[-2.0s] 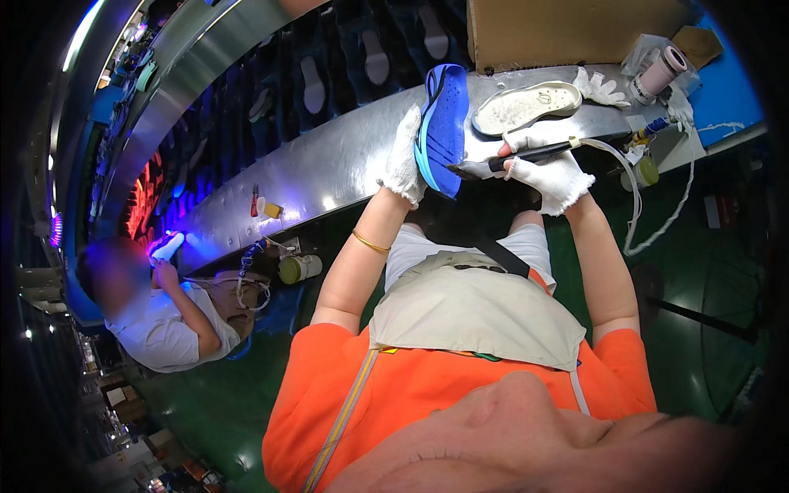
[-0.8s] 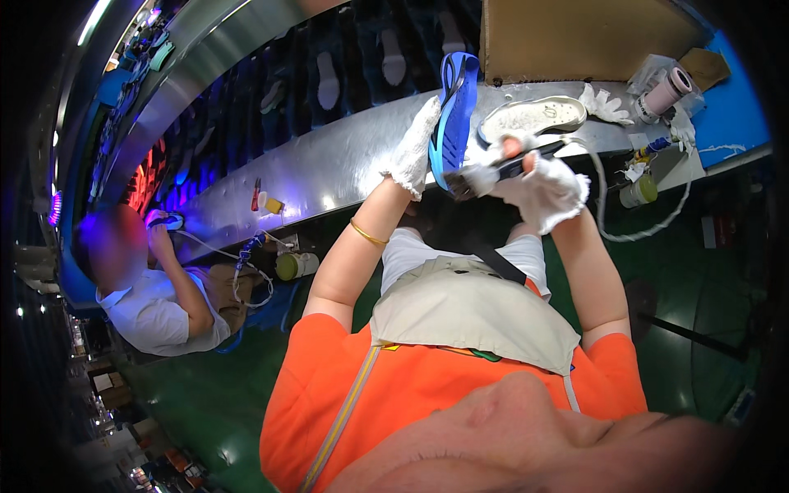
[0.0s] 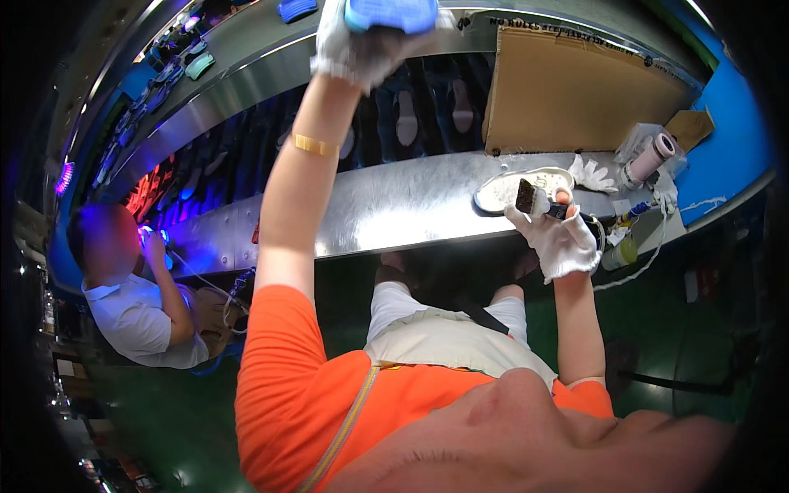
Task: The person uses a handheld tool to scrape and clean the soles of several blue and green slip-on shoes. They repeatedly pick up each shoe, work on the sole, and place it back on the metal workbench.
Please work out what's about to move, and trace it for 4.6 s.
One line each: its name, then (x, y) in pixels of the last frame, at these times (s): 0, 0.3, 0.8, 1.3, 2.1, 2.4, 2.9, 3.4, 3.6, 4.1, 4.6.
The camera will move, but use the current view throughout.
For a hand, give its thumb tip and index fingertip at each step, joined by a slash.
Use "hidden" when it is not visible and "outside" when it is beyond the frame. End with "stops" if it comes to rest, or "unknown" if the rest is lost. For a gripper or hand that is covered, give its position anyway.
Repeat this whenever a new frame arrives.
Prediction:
blue shoe sole with light blue trim: (391, 12) outside outside hidden hidden hidden hidden hidden hidden hidden hidden
blue shoe sole with light blue trim: (297, 9) (297, 9) (290, 9) (307, 75) (455, 248) (442, 237) (465, 248) (457, 249) (452, 250) (461, 258) (433, 207)
black-handled brush with hose: (550, 207) (534, 200) (514, 214) (506, 226) (496, 213) (478, 266) (486, 230) (490, 240) (480, 260) (491, 273) (484, 256)
left hand: outside outside (307, 20)/(284, 23) (304, 71)/(310, 66) (409, 203)/(459, 202) (401, 201)/(450, 200) (424, 220)/(462, 207) (406, 214)/(448, 211) (405, 208)/(452, 208) (426, 238)/(469, 248) (378, 207)/(444, 188)
right hand: (575, 213)/(569, 201) (559, 208)/(553, 199) (518, 215)/(515, 208) (500, 235)/(504, 219) (482, 218)/(485, 206) (477, 267)/(476, 261) (467, 233)/(475, 217) (477, 248)/(482, 237) (467, 266)/(472, 255) (482, 276)/(486, 268) (473, 259)/(477, 252)

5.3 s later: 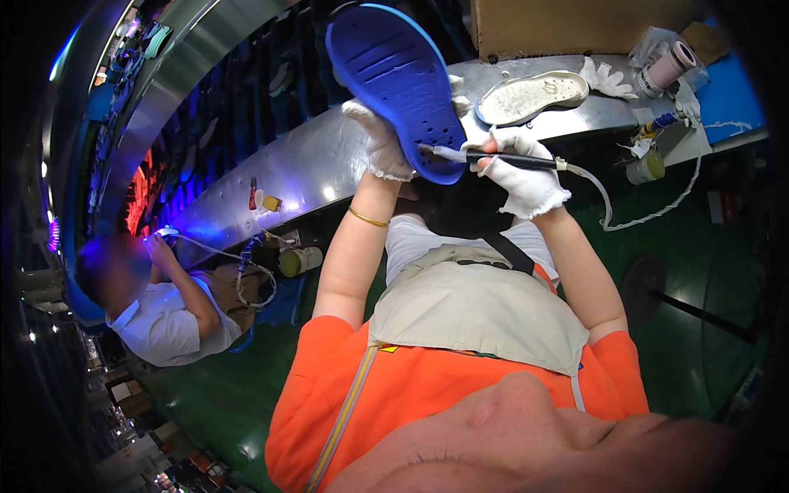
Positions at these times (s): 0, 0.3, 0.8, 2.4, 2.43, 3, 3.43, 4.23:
blue shoe sole with light blue trim: (401, 92) (443, 97) (445, 107) (459, 162) (456, 160) (439, 132) (428, 128) (433, 101)
black-handled brush with hose: (489, 157) (494, 173) (491, 151) (498, 139) (502, 138) (480, 173) (486, 169) (487, 171)
left hand: (334, 113)/(439, 74) (389, 90)/(468, 86) (425, 64)/(464, 90) (416, 130)/(470, 127) (413, 129)/(466, 123) (391, 117)/(448, 105) (381, 109)/(433, 95) (383, 114)/(440, 94)
right hand: (482, 162)/(485, 152) (487, 182)/(483, 174) (480, 165)/(481, 156) (483, 145)/(483, 130) (487, 143)/(488, 129) (466, 177)/(470, 165) (472, 180)/(470, 169) (476, 180)/(477, 166)

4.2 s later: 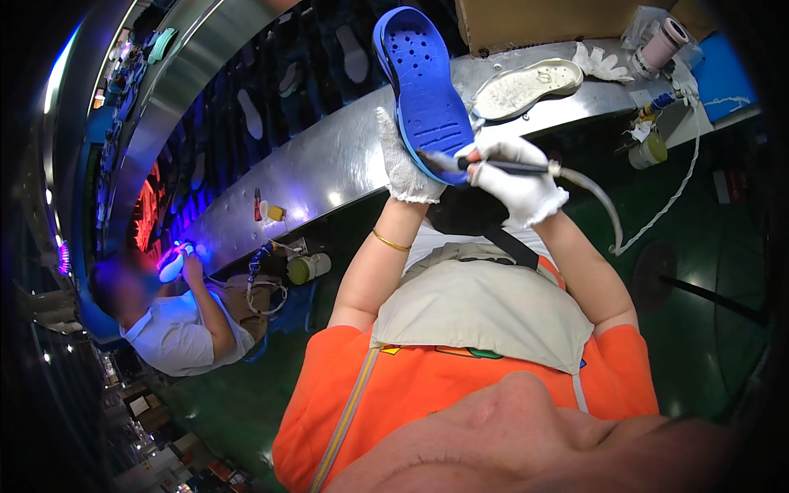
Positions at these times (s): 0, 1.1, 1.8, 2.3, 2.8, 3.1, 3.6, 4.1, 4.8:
blue shoe sole with light blue trim: (425, 99) (435, 88) (477, 119) (468, 134) (432, 101) (436, 104) (438, 111) (434, 107) (422, 103)
black-handled brush with hose: (483, 164) (490, 167) (490, 155) (521, 146) (495, 168) (474, 171) (487, 126) (501, 115) (499, 125)
left hand: (377, 116)/(433, 91) (379, 81)/(444, 73) (454, 89)/(478, 110) (450, 96)/(474, 118) (393, 104)/(439, 91) (394, 113)/(440, 98) (413, 118)/(457, 103) (423, 124)/(449, 107) (420, 134)/(428, 110)
right hand: (473, 174)/(472, 159) (484, 178)/(481, 166) (484, 170)/(477, 160) (519, 162)/(508, 149) (472, 184)/(470, 174) (464, 172)/(467, 162) (466, 124)/(468, 115) (484, 109)/(479, 106) (501, 109)/(487, 113)

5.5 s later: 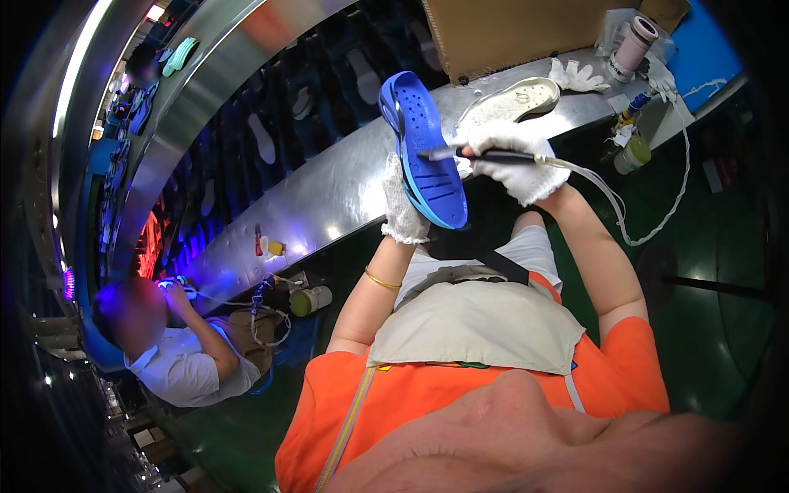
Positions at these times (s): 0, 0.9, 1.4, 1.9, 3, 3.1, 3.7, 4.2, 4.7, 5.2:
blue shoe sole with light blue trim: (424, 150) outside outside hidden hidden hidden hidden hidden hidden hidden
mint green shoe sole: (180, 55) (180, 55) (181, 50) (236, 75) (443, 197) (443, 200) (438, 218) (432, 190) (387, 160) (394, 143)
black-handled brush with hose: (478, 154) (509, 129) (493, 146) (499, 151) (467, 185) (479, 174) (474, 222) (481, 207) (469, 204) (467, 189)
left hand: (388, 154)/(428, 140) outside (205, 44)/(187, 61) (255, 82)/(259, 71) (387, 175)/(429, 157) (385, 174)/(427, 156) (384, 173)/(449, 168) (381, 179)/(451, 163) (333, 173)/(409, 127) (331, 149)/(422, 114)
right hand: (475, 163)/(472, 147) (508, 141)/(510, 130) (493, 158)/(493, 142) (492, 158)/(493, 143) (454, 189)/(455, 173) (461, 184)/(462, 168) (466, 228)/(466, 215) (470, 214)/(474, 205) (458, 205)/(457, 197) (462, 204)/(463, 192)

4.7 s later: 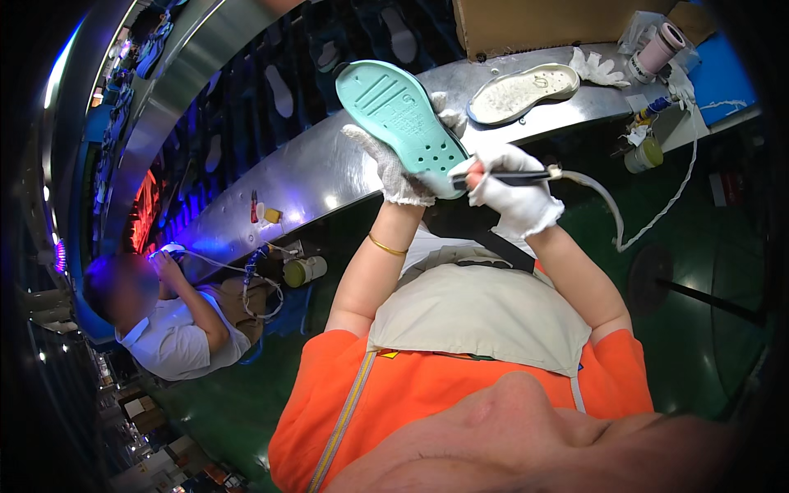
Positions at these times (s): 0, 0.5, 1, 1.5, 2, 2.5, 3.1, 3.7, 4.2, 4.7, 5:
mint green shoe sole: (404, 127) (414, 109) (440, 113) (433, 120) (394, 87) (440, 150) (451, 148) (426, 136) (417, 129) (434, 110) (423, 100)
black-handled brush with hose: (485, 180) (483, 165) (485, 161) (489, 162) (507, 131) (510, 129) (489, 145) (482, 164) (472, 182) (482, 170) (475, 173)
left hand: (343, 136)/(428, 96) (345, 111)/(442, 83) (419, 69)/(464, 94) (431, 69)/(459, 95) (338, 71)/(392, 61) (407, 130)/(457, 125) (403, 126)/(453, 115) (378, 121)/(429, 106) (365, 116)/(420, 101) (389, 121)/(436, 103) (393, 112)/(426, 94)
right hand: (473, 179)/(473, 171) (477, 178)/(479, 166) (476, 177)/(476, 168) (484, 172)/(482, 163) (501, 145)/(499, 133) (496, 134)/(499, 120) (476, 155)/(477, 139) (469, 177)/(470, 165) (463, 187)/(462, 173) (471, 174)/(473, 163) (468, 179)/(466, 166)

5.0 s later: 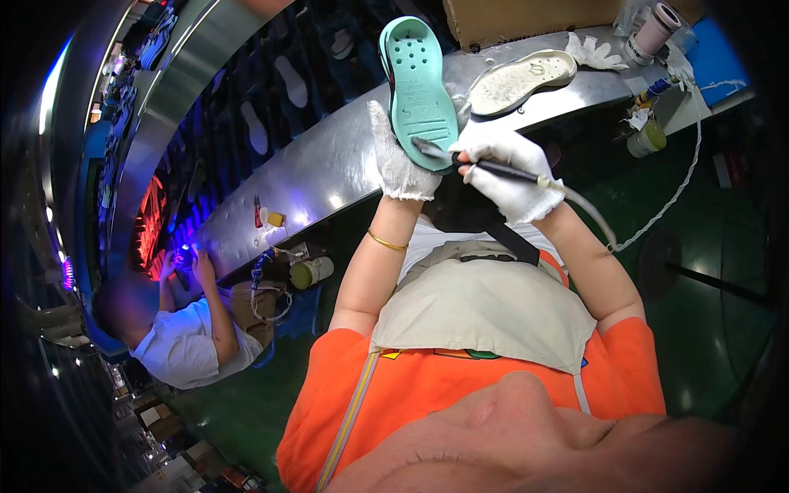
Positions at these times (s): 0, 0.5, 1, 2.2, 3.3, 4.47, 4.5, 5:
mint green shoe sole: (418, 94) (423, 93) (430, 94) (457, 136) (438, 123) (422, 123) (423, 124) (384, 91)
black-handled brush with hose: (476, 164) (476, 163) (474, 149) (495, 153) (480, 137) (470, 162) (477, 154) (513, 116)
left hand: (390, 107)/(423, 87) (379, 97)/(426, 81) (376, 86)/(436, 76) (447, 103)/(465, 124) (405, 122)/(443, 110) (391, 127)/(436, 116) (393, 125)/(435, 114) (346, 82)/(386, 68)
right hand: (469, 170)/(467, 157) (471, 175)/(469, 164) (470, 165)/(469, 153) (498, 168)/(488, 158) (469, 149)/(469, 142) (466, 167)/(465, 153) (469, 163)/(468, 146) (513, 134)/(511, 122)

